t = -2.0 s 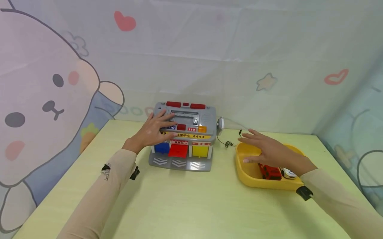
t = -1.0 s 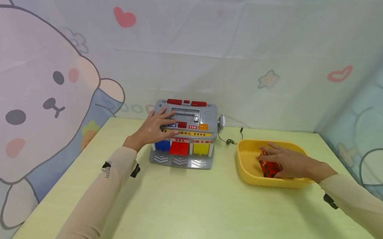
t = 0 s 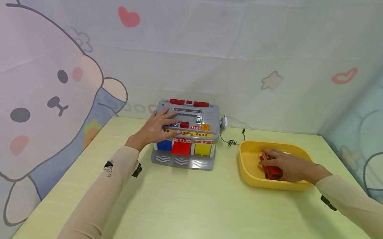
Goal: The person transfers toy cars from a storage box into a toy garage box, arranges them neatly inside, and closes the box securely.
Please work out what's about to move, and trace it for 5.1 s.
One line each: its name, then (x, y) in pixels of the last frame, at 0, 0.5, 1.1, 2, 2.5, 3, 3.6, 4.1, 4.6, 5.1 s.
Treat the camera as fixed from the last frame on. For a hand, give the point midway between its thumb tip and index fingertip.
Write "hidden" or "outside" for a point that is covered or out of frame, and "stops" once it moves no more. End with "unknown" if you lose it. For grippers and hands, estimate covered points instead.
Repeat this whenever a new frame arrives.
red toy fire truck: (272, 168) (271, 168) (270, 167) (269, 158) (257, 161) (241, 164) (222, 172) (204, 174) (197, 174) (189, 171)
right hand: (259, 169) (259, 169) (260, 169) (259, 162) (248, 165) (236, 169) (217, 175) (201, 177) (192, 176) (185, 175)

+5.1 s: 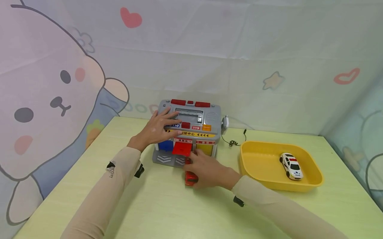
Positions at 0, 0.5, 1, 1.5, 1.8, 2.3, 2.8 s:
red toy fire truck: (190, 171) (184, 170) (181, 168) (179, 164) (178, 165) (178, 164) (180, 162)
right hand: (187, 175) (179, 172) (176, 169) (175, 166) (174, 167) (174, 163) (178, 156)

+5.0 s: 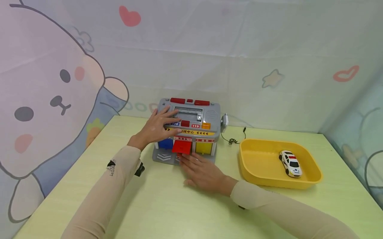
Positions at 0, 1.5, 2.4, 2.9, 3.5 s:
right hand: (181, 169) (174, 173) (177, 159) (177, 164) (179, 164)

